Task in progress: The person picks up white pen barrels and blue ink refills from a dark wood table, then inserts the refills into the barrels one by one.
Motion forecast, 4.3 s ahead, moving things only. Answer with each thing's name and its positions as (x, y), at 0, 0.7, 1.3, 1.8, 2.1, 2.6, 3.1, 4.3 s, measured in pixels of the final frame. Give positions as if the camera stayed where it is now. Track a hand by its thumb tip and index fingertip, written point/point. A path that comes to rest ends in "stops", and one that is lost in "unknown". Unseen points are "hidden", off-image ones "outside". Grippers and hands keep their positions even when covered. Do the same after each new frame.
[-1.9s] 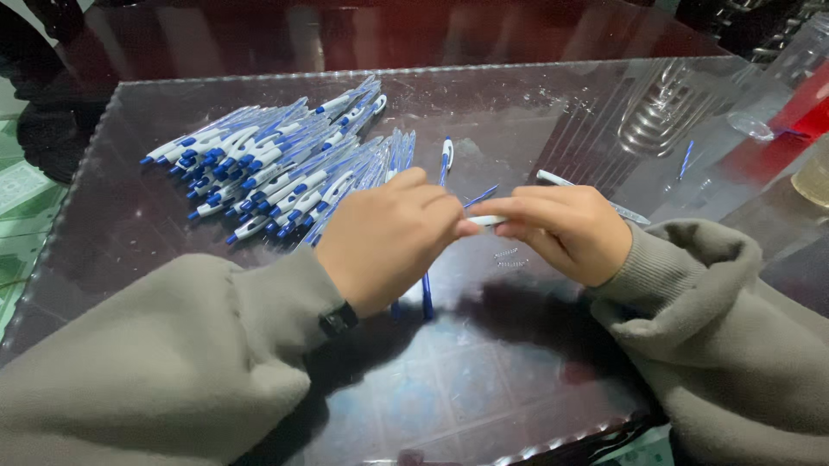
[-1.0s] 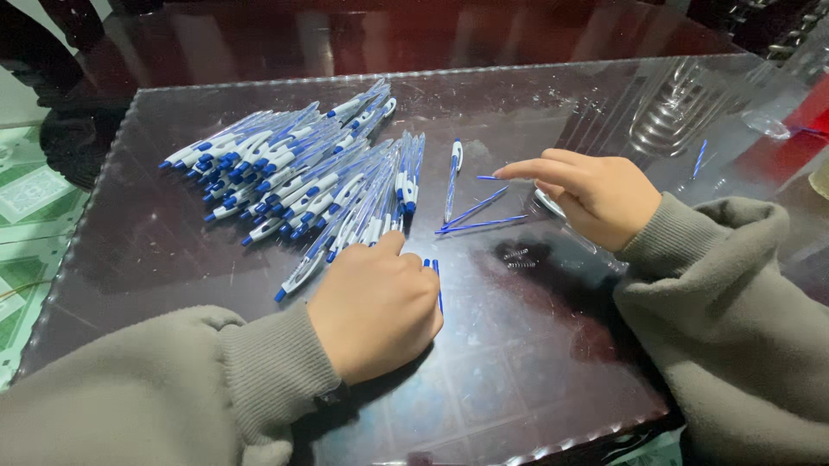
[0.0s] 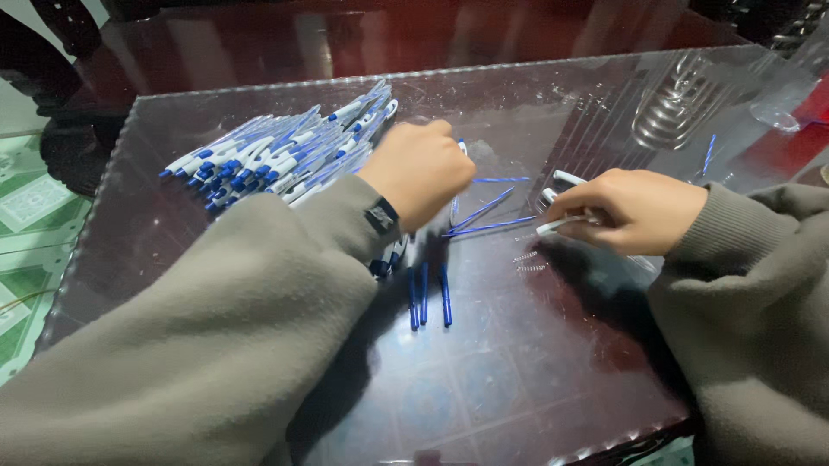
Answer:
white and clear pen barrel: (583, 221) (598, 183) hidden hidden hidden hidden hidden hidden
white and clear pen barrel: (457, 194) (457, 165) (605, 124) (576, 231) (570, 229) (595, 204) (581, 207) (602, 197)
thin blue ink refill: (495, 180) (490, 211) hidden hidden hidden hidden hidden hidden
left hand: (428, 176)/(439, 190) (457, 202)/(451, 200) (553, 210)/(519, 204) (491, 203)/(476, 218) (517, 209)/(478, 220) (406, 239)/(382, 244) (461, 283)/(417, 289) (440, 183)/(445, 200)
right hand: (564, 230)/(548, 233) (566, 175)/(571, 169) (586, 130)/(554, 136) (525, 218)/(521, 210) (524, 217)/(499, 199) (548, 183)/(512, 176) (536, 199)/(500, 189) (578, 211)/(556, 204)

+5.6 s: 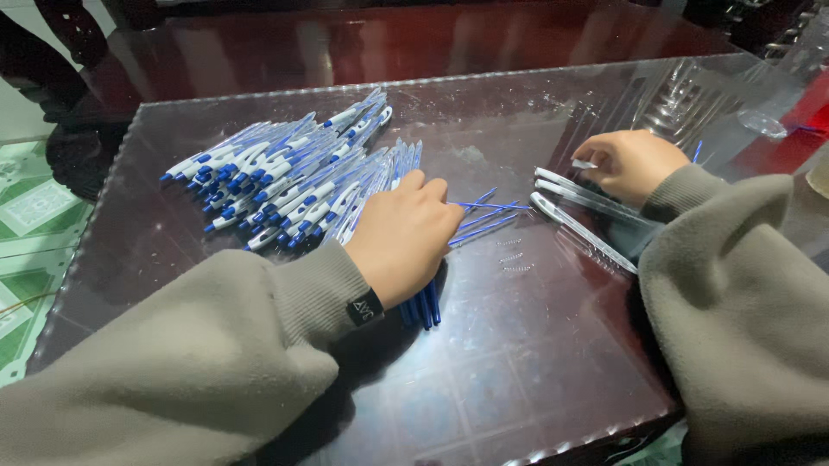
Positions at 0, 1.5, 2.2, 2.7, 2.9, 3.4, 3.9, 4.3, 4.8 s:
white and clear pen barrel: hidden (392, 176) (450, 167) (526, 208) (529, 209) (575, 187) (573, 190) (550, 206) (577, 214)
blue pen plunger: hidden hidden hidden hidden hidden (438, 177) (447, 269) (466, 296) (466, 296)
thin blue ink refill: hidden hidden hidden hidden hidden (499, 171) (501, 175) (493, 203) (490, 206)
left hand: (430, 232)/(437, 239) (402, 183)/(404, 197) (436, 167)/(434, 187) (455, 194)/(449, 203) (474, 192)/(454, 203) (413, 178)/(395, 202) (446, 306)/(409, 301) (467, 205)/(455, 209) (452, 208)/(421, 209)
right hand: (585, 174)/(577, 161) (561, 169)/(557, 156) (543, 152)/(544, 106) (511, 203)/(504, 199) (513, 207)/(500, 199) (547, 178)/(504, 164) (541, 181)/(503, 168) (521, 212)/(489, 198) (550, 237)/(535, 226)

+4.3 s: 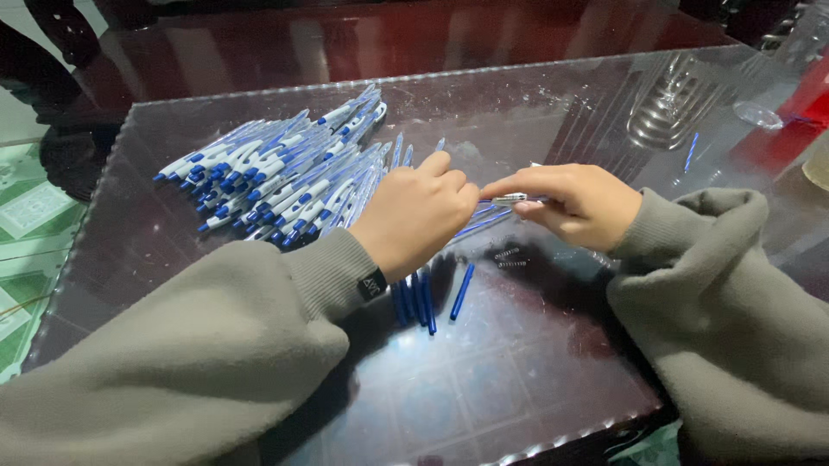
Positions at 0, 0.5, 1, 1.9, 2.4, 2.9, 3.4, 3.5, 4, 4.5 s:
white and clear pen barrel: (544, 201) (571, 209) (583, 199) (592, 192) (592, 192) (592, 192) hidden hidden hidden hidden
white and clear pen barrel: hidden hidden (401, 171) (484, 181) (398, 172) (418, 188) (413, 172) (431, 176) (501, 184) (526, 199)
blue pen plunger: (462, 293) (462, 293) (462, 293) (462, 293) (462, 293) (462, 293) (428, 297) (424, 288) stops
left hand: (462, 200)/(449, 205) (447, 204)/(416, 206) (426, 203)/(404, 193) (431, 195)/(418, 213) (319, 227)/(328, 247) (336, 232)/(344, 256) (344, 210)/(340, 238) (366, 199)/(348, 198) (434, 186)/(420, 187) (417, 212)/(384, 213)
right hand: (515, 207)/(484, 193) (545, 231)/(530, 221) (560, 207)/(543, 200) (533, 256)/(528, 254) (471, 241)/(458, 241) (490, 236)/(482, 243) (436, 276)/(430, 279) (446, 271)/(440, 274) (492, 194)/(469, 179) (502, 192)/(452, 195)

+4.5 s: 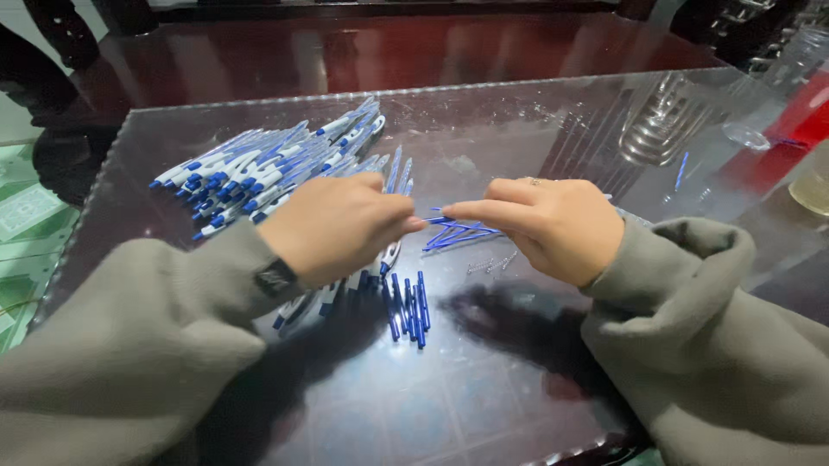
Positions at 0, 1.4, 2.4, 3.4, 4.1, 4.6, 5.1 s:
white and clear pen barrel: (525, 217) (584, 219) (576, 194) hidden hidden hidden hidden
white and clear pen barrel: hidden hidden (389, 195) (521, 208) (565, 199) (573, 197) (557, 213)
blue pen plunger: hidden hidden hidden hidden (459, 214) (431, 295) (465, 312)
thin blue ink refill: (447, 211) (467, 212) (476, 212) hidden hidden hidden hidden
left hand: (417, 228)/(384, 227) (412, 200)/(409, 220) (396, 230)/(393, 235) (448, 198)/(439, 222) (430, 228)/(399, 244) (431, 306)/(386, 312) (488, 237)/(455, 236)
right hand: (501, 209)/(452, 211) (557, 223)/(521, 226) (555, 193)/(558, 185) (501, 199)/(499, 206) (531, 185)/(497, 186) (545, 192)/(513, 191) (524, 206)/(494, 205)

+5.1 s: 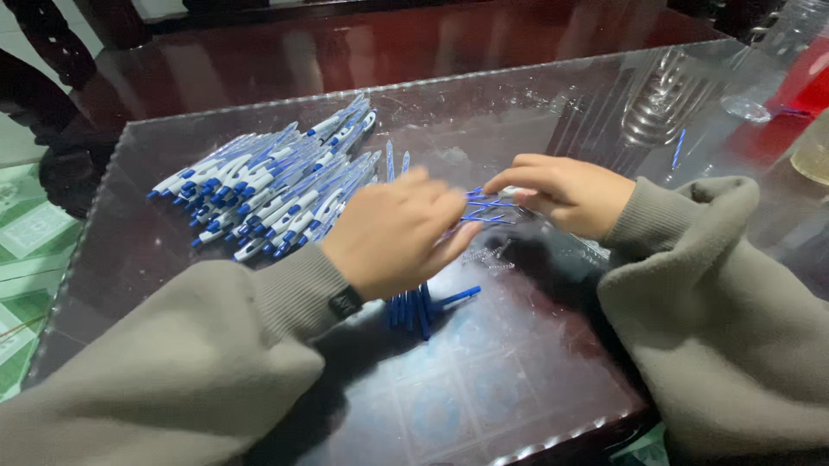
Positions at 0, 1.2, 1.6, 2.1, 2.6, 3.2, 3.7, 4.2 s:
white and clear pen barrel: (544, 195) (548, 195) (539, 209) (562, 198) (566, 214) (575, 170) (584, 183) hidden
white and clear pen barrel: hidden hidden hidden hidden hidden (389, 188) (404, 166) (497, 195)
blue pen plunger: (453, 299) (439, 298) (434, 323) stops
thin blue ink refill: (482, 193) (488, 193) (473, 203) (474, 203) (466, 203) (466, 203) (466, 203) hidden
left hand: (473, 223)/(441, 224) (451, 311)/(449, 306) (453, 216)/(434, 220) (425, 202)/(419, 207) (428, 213)/(403, 206) (407, 211)/(392, 214) (397, 171)/(391, 179) (428, 174)/(424, 200)
right hand: (513, 191)/(483, 192) (520, 194)/(494, 196) (512, 210)/(483, 217) (542, 203)/(513, 206) (546, 231)/(527, 225) (548, 177)/(546, 169) (519, 180)/(524, 141) (487, 193)/(487, 206)

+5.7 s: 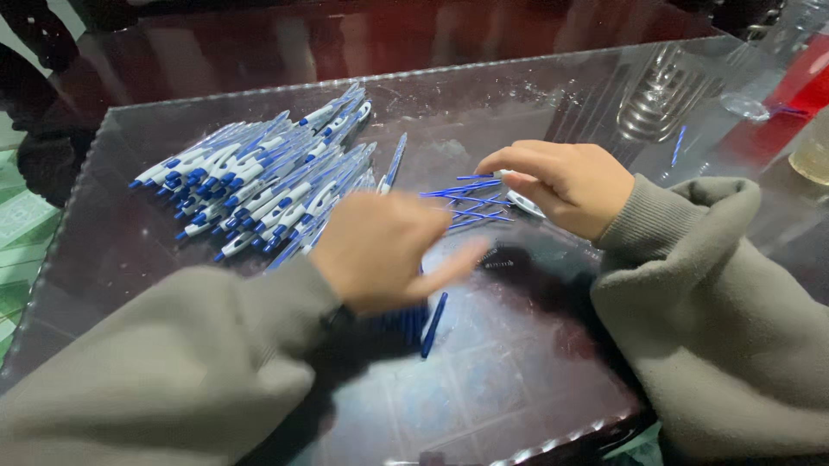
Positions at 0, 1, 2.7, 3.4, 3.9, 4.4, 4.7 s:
white and clear pen barrel: (538, 183) (565, 214) hidden hidden hidden hidden hidden
white and clear pen barrel: (392, 168) (392, 168) (392, 174) (427, 222) (556, 388) (478, 297) (518, 284)
thin blue ink refill: (477, 177) (459, 195) (459, 191) hidden hidden hidden hidden
left hand: (479, 253)/(419, 248) (431, 201)/(396, 190) (391, 200)/(385, 190) (379, 263)/(373, 243) (436, 375)/(454, 330) (428, 302)/(385, 310) (403, 272)/(379, 326)
right hand: (505, 172)/(479, 170) (534, 227)/(509, 230) unknown

